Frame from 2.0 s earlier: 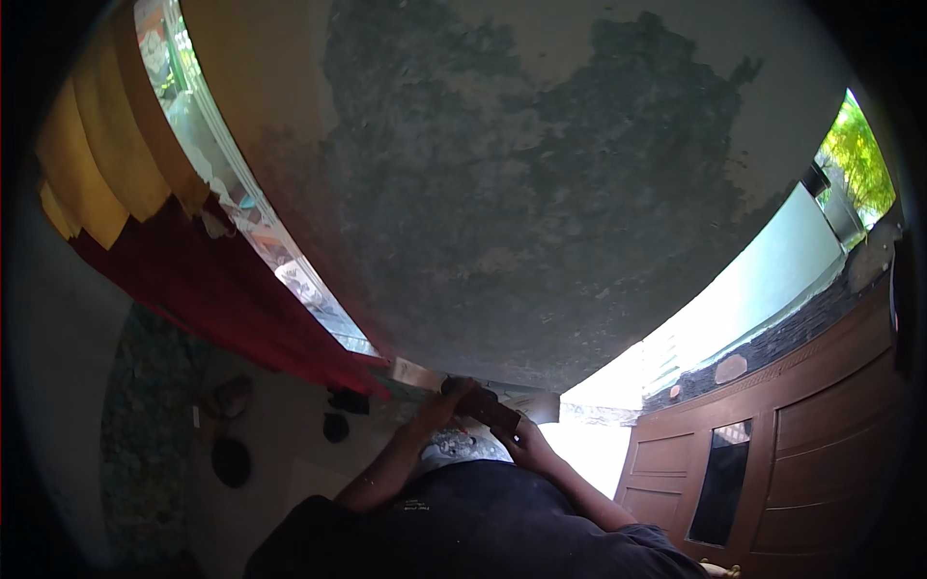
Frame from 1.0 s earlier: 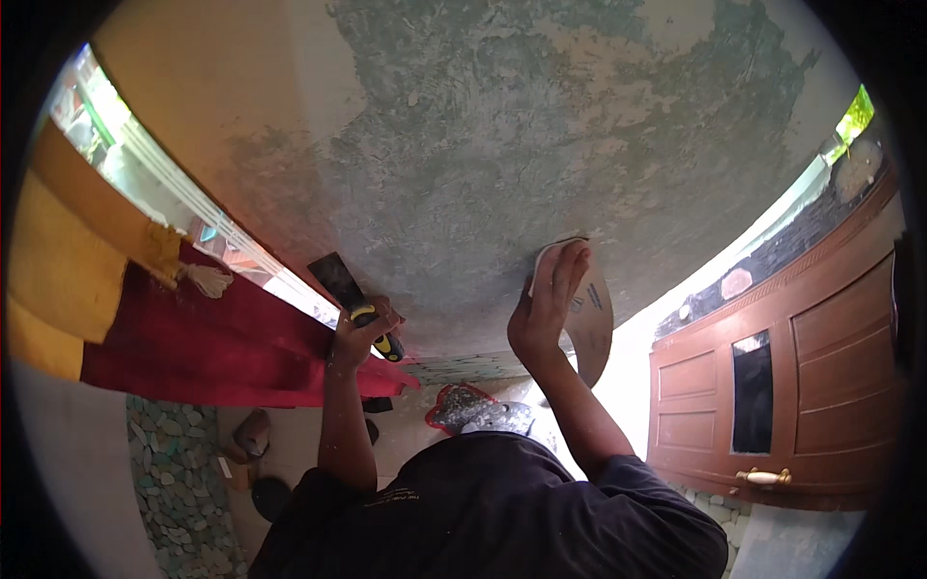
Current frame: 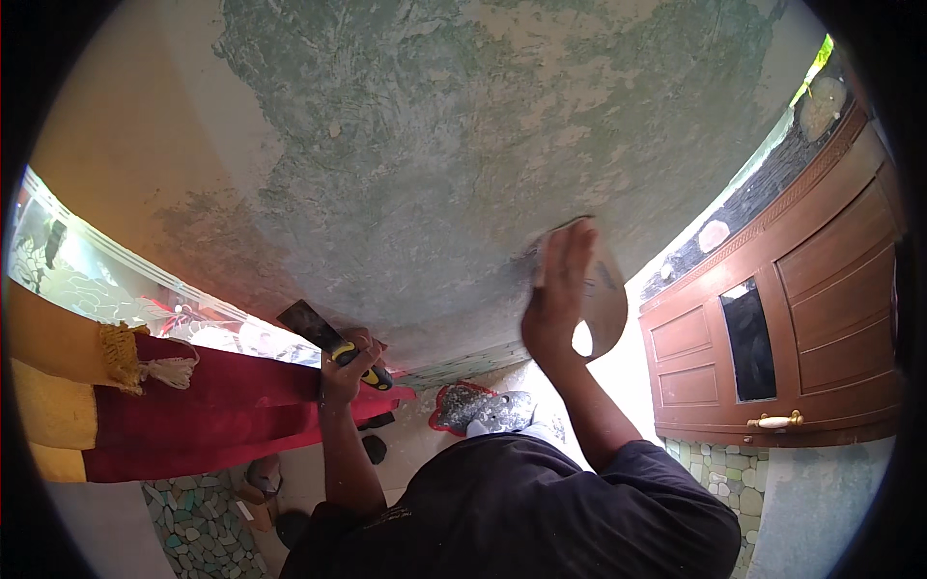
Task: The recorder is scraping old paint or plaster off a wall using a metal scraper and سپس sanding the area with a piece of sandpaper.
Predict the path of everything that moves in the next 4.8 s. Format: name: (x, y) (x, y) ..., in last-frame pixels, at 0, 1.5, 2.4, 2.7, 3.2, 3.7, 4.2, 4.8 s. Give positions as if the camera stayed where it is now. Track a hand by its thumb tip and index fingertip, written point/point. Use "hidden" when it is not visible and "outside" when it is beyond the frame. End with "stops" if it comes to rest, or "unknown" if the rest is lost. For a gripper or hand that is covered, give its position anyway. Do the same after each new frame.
metal scraper with black and yellow handle: (335, 345) (490, 391) (555, 356) (557, 363) (643, 285) (704, 230) (746, 123) (739, 106)
reddish-brown sandpaper strip: (594, 282) (541, 369) (553, 336) (547, 332) (542, 358) (513, 346) (434, 348) (427, 347)
left hand: (373, 349)/(362, 352) (514, 381)/(521, 373) (557, 378)/(549, 348) (564, 378)/(551, 346) (538, 364)/(533, 354) (488, 350)/(480, 328) (399, 343)/(401, 316) (397, 343)/(400, 307)
right hand: (540, 281)/(546, 233) (555, 350)/(543, 345) (565, 377)/(559, 362) (566, 372)/(553, 357) (647, 291)/(628, 266) (704, 242)/(703, 200) (737, 167)/(750, 104) (730, 144)/(743, 81)

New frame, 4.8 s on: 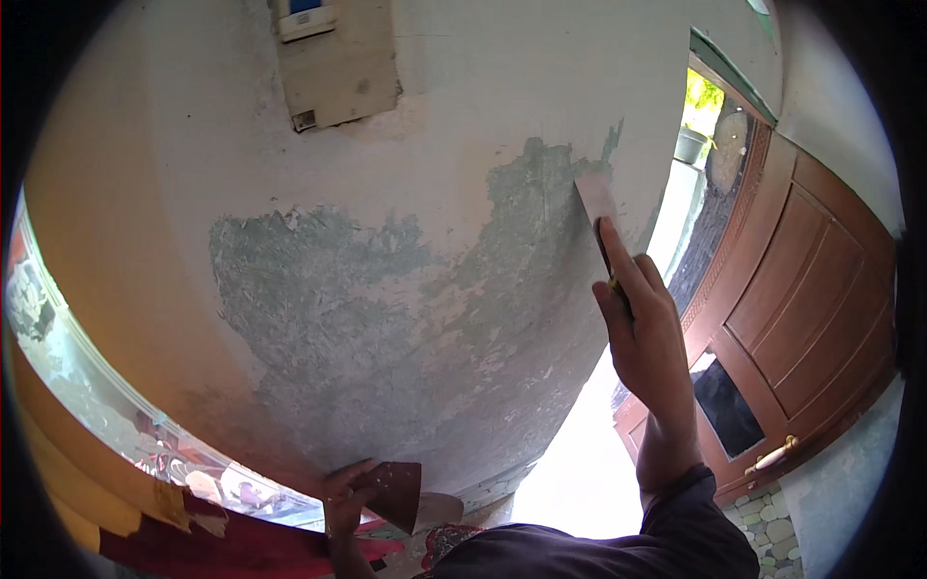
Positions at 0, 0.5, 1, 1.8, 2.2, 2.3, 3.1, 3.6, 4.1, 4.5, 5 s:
metal scraper with black and yellow handle: (608, 249) (618, 241) (610, 247) (590, 246) (553, 301) (550, 299) (550, 288) (556, 291) (557, 274) (576, 279) (592, 377)
left hand: (371, 493)/(370, 464) (379, 496)/(377, 465) (383, 495)/(380, 463) (384, 494)/(382, 466) (384, 494)/(386, 470) stops
right hand: (606, 286)/(609, 224) (612, 274)/(621, 215) (609, 267)/(618, 209) (588, 291)/(591, 224) (552, 335)/(543, 275) (554, 339)/(542, 279) (558, 325)/(539, 269) (564, 320)/(545, 262) (576, 305)/(552, 249) (587, 305)/(566, 249) (592, 396)/(599, 351)

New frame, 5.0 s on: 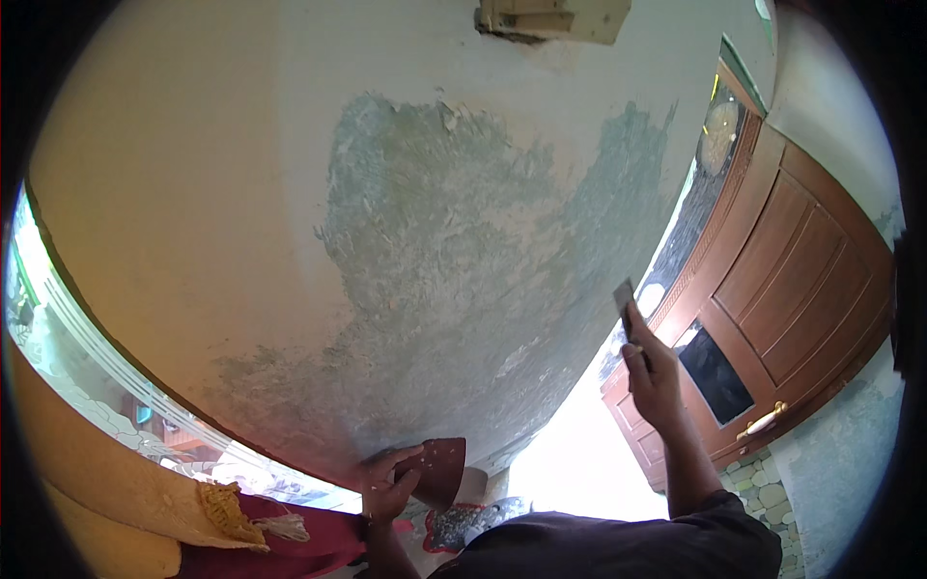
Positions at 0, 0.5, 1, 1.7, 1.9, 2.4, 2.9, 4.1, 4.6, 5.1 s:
metal scraper with black and yellow handle: (632, 326) (579, 325) (556, 319) (534, 218) (517, 189) (465, 140) (436, 254) (481, 191) (479, 181) (459, 167)
reddish-brown sandpaper strip: (440, 470) (435, 470) (434, 471) (431, 469) (429, 472) (419, 491) (397, 513) (393, 500) stops
left hand: (414, 470)/(417, 448) (410, 470)/(412, 447) (408, 469)/(412, 446) (406, 467)/(409, 445) (404, 465)/(406, 443) (390, 487)/(393, 461) (370, 510)/(358, 464) (361, 457)/(373, 457) stops
right hand: (632, 343)/(637, 300) (576, 347)/(577, 299) (556, 340)/(553, 290) (542, 267)/(534, 200) (518, 237)/(507, 159) (486, 187)/(452, 112) (475, 265)/(396, 227) (499, 224)/(463, 147) (494, 204)/(456, 125) (483, 200)/(442, 120)

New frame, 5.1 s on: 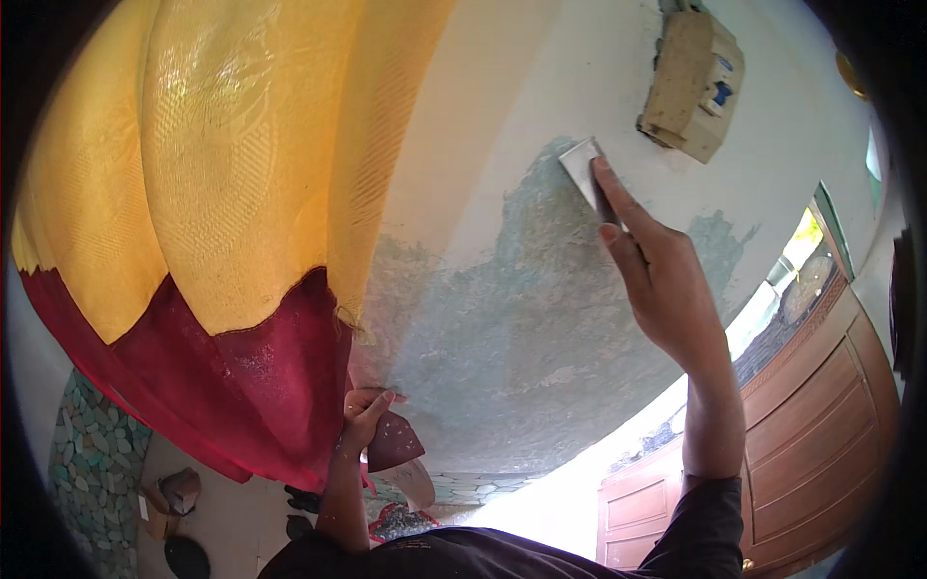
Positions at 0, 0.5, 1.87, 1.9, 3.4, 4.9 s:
metal scraper with black and yellow handle: (604, 203) (556, 367) (545, 511) (541, 513) (537, 326) (522, 313)
reddish-brown sandpaper strip: (394, 446) (393, 462) (414, 518) (411, 515) (332, 502) (344, 502)
yellow and red curtain: (214, 311) (214, 311) (214, 311) (214, 311) (204, 289) (207, 286)
left hand: (389, 394)/(401, 400) (382, 412)/(392, 413) (386, 476)/(366, 450) (382, 473)/(359, 445) (309, 457)/(283, 423) (327, 459)/(298, 424)
right hand: (610, 228)/(605, 171) (544, 395)/(540, 323) (550, 516)/(539, 501) (548, 520)/(533, 505) (524, 296)/(534, 328) (518, 275)/(528, 306)

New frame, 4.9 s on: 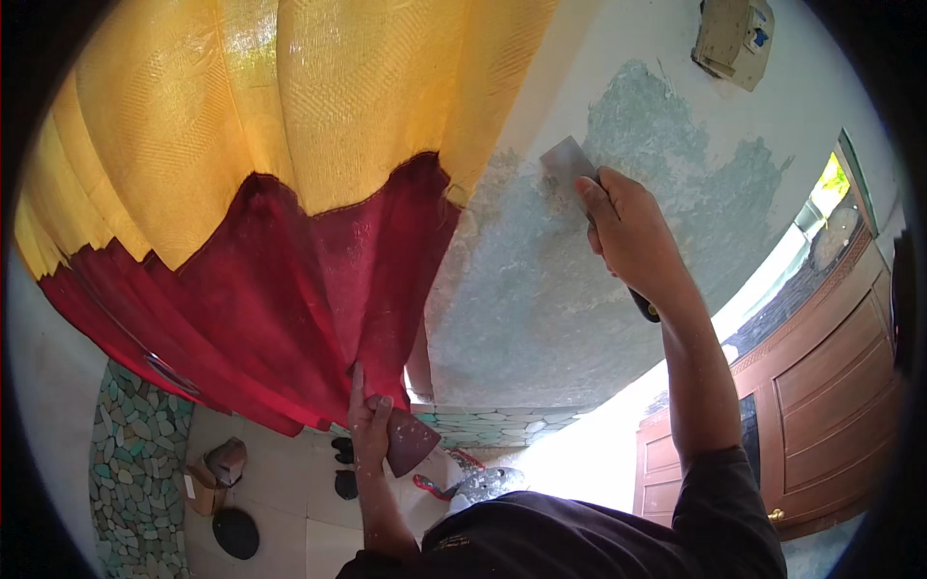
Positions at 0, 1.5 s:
metal scraper with black and yellow handle: (600, 221) (714, 257)
reddish-brown sandpaper strip: (410, 441) (436, 443)
left hand: (391, 397)/(359, 364) (420, 393)/(396, 359)
right hand: (595, 185)/(604, 215) (707, 217)/(706, 249)

